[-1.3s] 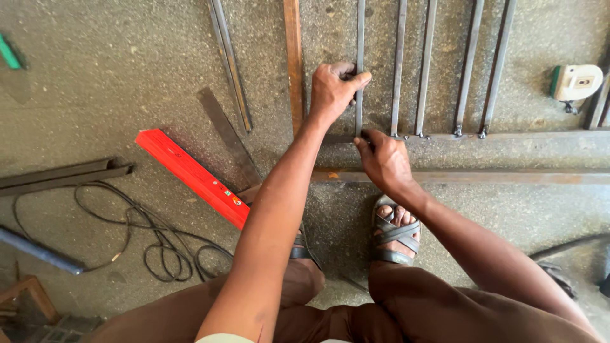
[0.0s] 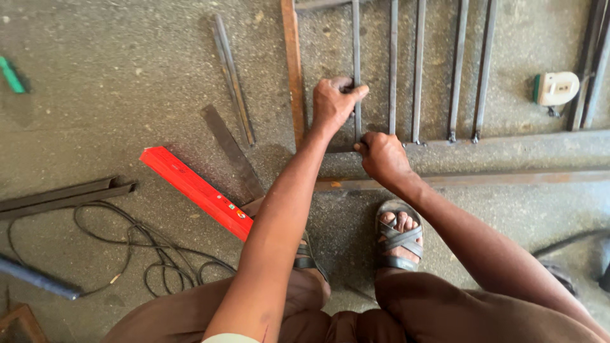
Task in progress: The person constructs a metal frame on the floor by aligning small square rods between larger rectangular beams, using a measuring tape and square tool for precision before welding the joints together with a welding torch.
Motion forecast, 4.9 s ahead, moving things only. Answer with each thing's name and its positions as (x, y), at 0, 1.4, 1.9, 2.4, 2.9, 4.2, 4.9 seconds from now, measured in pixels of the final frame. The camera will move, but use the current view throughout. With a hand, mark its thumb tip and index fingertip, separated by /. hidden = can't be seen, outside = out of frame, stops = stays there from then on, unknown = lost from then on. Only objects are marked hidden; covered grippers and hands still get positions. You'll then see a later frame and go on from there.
steel try square: (242, 170) (221, 160) (241, 176) (274, 188) (271, 194) (391, 176) (362, 170)
long red and blue box: (197, 192) (197, 192) (185, 198) (182, 204) stops
left hand: (367, 90)/(359, 92) (371, 62)/(358, 62) (365, 85)/(357, 86) (367, 84)/(358, 84) (351, 83)/(349, 80) (366, 84)/(352, 84) (364, 85)/(351, 88)
right hand: (356, 144)/(364, 148) (274, 198)/(251, 185) (258, 230)/(249, 215) (285, 242)/(277, 232) (298, 253)/(288, 247) (402, 185)/(400, 171) (379, 179)/(376, 162)

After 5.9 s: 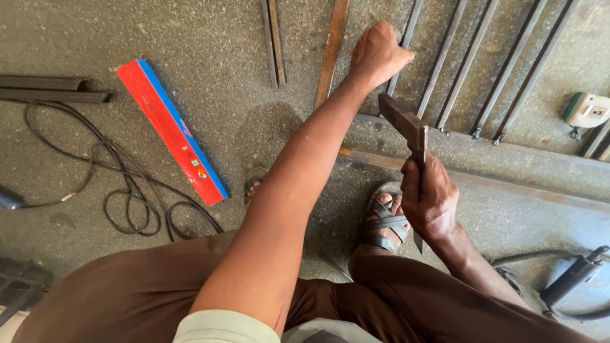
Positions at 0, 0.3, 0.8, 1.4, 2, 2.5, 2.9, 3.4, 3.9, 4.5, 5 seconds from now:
steel try square: (420, 157) (421, 154) (419, 152) (412, 142) (430, 151) (422, 150) (450, 130) outside outside outside outside
left hand: (403, 58)/(393, 54) (400, 58)/(392, 52) (397, 59)/(389, 54) (397, 59)/(389, 49) (401, 56)/(390, 45) (399, 53)/(389, 46) (407, 55)/(391, 45) (412, 58)/(396, 59) (415, 64)/(397, 57) stops
right hand: (411, 163)/(409, 162) (414, 161)/(415, 155) (410, 159)/(406, 156) (411, 152)/(407, 160) (421, 160)/(418, 158) (415, 157)/(410, 163) (444, 140)/(436, 141) (499, 47)/(496, 39) outside (482, 14)/(478, 22) (478, 10)/(477, 17)

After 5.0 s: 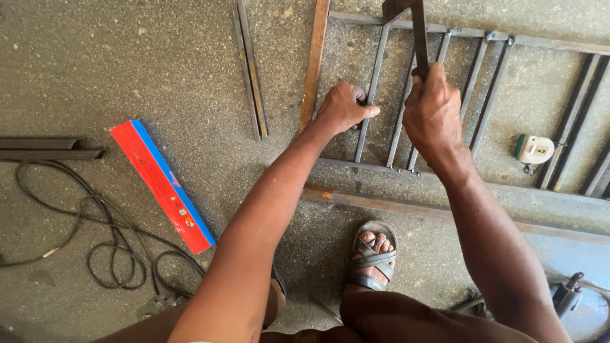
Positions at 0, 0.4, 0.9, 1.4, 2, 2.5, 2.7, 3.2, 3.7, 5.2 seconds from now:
steel try square: (419, 38) (411, 42) (424, 44) (424, 45) (424, 42) (423, 41) (420, 41) (420, 38) (430, 51) (375, 206)
left hand: (376, 111)/(364, 112) (374, 121)/(356, 121) (361, 164)/(350, 136) (358, 166)/(350, 133) (355, 167)/(350, 131) (363, 150)/(350, 140) (368, 133)/(351, 135) (369, 134)/(351, 139) (369, 134)/(351, 137) (371, 122)/(351, 121)
right hand: (420, 75)/(420, 79) (417, 76)/(422, 87) (422, 75)/(426, 84) (424, 77)/(427, 85) (423, 79)/(425, 89) (424, 80)/(424, 91) (422, 79)/(427, 88) (420, 75)/(423, 88) (428, 84)/(427, 96) (388, 236)/(389, 236)

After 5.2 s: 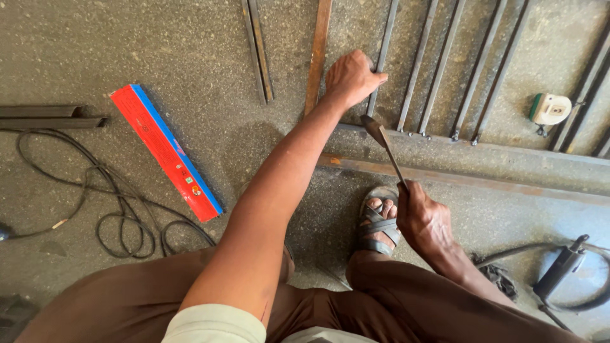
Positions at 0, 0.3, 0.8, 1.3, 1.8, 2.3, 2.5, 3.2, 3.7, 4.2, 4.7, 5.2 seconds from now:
steel try square: (392, 157) (393, 156) (400, 148) (405, 151) (454, 227) (455, 223) (456, 224) (446, 232) stops
white and green tape measure: (551, 109) (551, 109) (551, 109) (551, 109) (551, 109) (551, 109) (551, 109) (551, 109) (539, 114) (478, 101) (423, 77) (554, 28)
short square steel rod: (383, 52) (383, 51) (384, 48) (382, 49) (389, 47) (391, 38) (394, 41) (400, 42) (400, 41) (398, 33) stops
left hand: (387, 77)/(365, 76) (385, 76)/(364, 75) (383, 76)/(361, 77) (384, 74)/(361, 78) (375, 121)/(371, 66) (365, 114)/(373, 67) (366, 119)/(373, 71) (372, 122)/(370, 98) (370, 120)/(368, 101) (406, 92)/(396, 86) (425, 48)/(416, 47) (361, 4)/outside
right hand: (404, 189)/(405, 190) (403, 190)/(405, 189) (403, 181)/(407, 186) (407, 185)/(408, 190) (445, 252)/(438, 258) (442, 239)/(454, 247) (446, 242)/(458, 255) (495, 175)/(500, 181) (540, 119)/(576, 105) (484, 97)/(489, 80) (434, 65)/(439, 41) (540, 17)/(539, 13)

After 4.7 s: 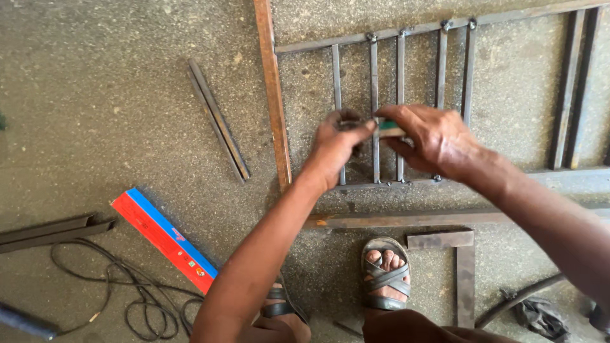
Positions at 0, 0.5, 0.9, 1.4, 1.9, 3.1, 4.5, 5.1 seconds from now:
steel try square: (465, 267) (465, 267) (465, 267) (465, 267) (465, 267) (465, 267) (476, 268) (399, 93)
white and green tape measure: (393, 128) (518, 38) (503, 44) (499, 41) (504, 55) (498, 153) (574, 120) (574, 120)
left hand: (371, 125)/(364, 122) (309, 91)/(294, 79) (308, 96)/(297, 88) (306, 95)/(296, 88) (304, 96)/(295, 91) (306, 95)/(296, 93) (340, 179)/(332, 182) (341, 179)/(334, 180)
right hand: (387, 134)/(383, 114) (487, 50)/(485, 47) (470, 58)/(473, 51) (472, 56)/(474, 47) (473, 68)/(474, 61) (476, 158)/(477, 146) (470, 309)/(472, 277) (410, 168)/(406, 151)

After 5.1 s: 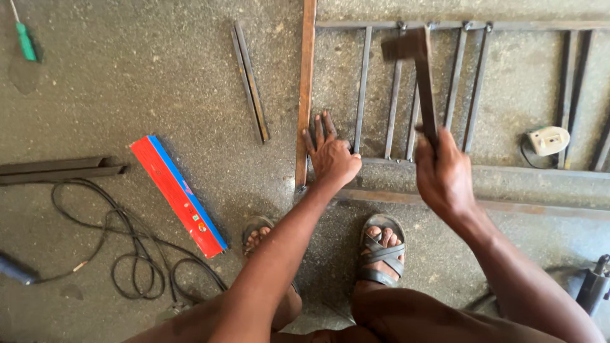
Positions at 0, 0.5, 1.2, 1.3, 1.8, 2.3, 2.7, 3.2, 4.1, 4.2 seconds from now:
steel try square: (424, 81) (398, 51) (392, 46) (393, 44) (403, 43) (413, 44) (417, 45) (431, 146) (404, 186) (406, 186)
short square steel rod: (363, 91) (364, 91) (363, 89) (363, 90) (362, 90) (362, 92) (360, 97) (364, 90) (377, 84) (377, 83)
left hand: (354, 160)/(346, 160) (355, 159)/(348, 158) (357, 158)/(349, 156) (356, 159)/(349, 155) (357, 159)/(347, 154) (381, 82)/(360, 29) (382, 73)/(369, 22) (367, 85)/(355, 58) (382, 89)/(362, 88) (382, 89)/(362, 88)
right hand: (426, 141)/(423, 130) (403, 92)/(400, 90) (398, 88)/(395, 88) (399, 85)/(397, 88) (406, 84)/(404, 85) (415, 89)/(411, 89) (419, 89)/(413, 90) (432, 188)/(428, 181) (409, 221)/(410, 208) (410, 220)/(410, 209)

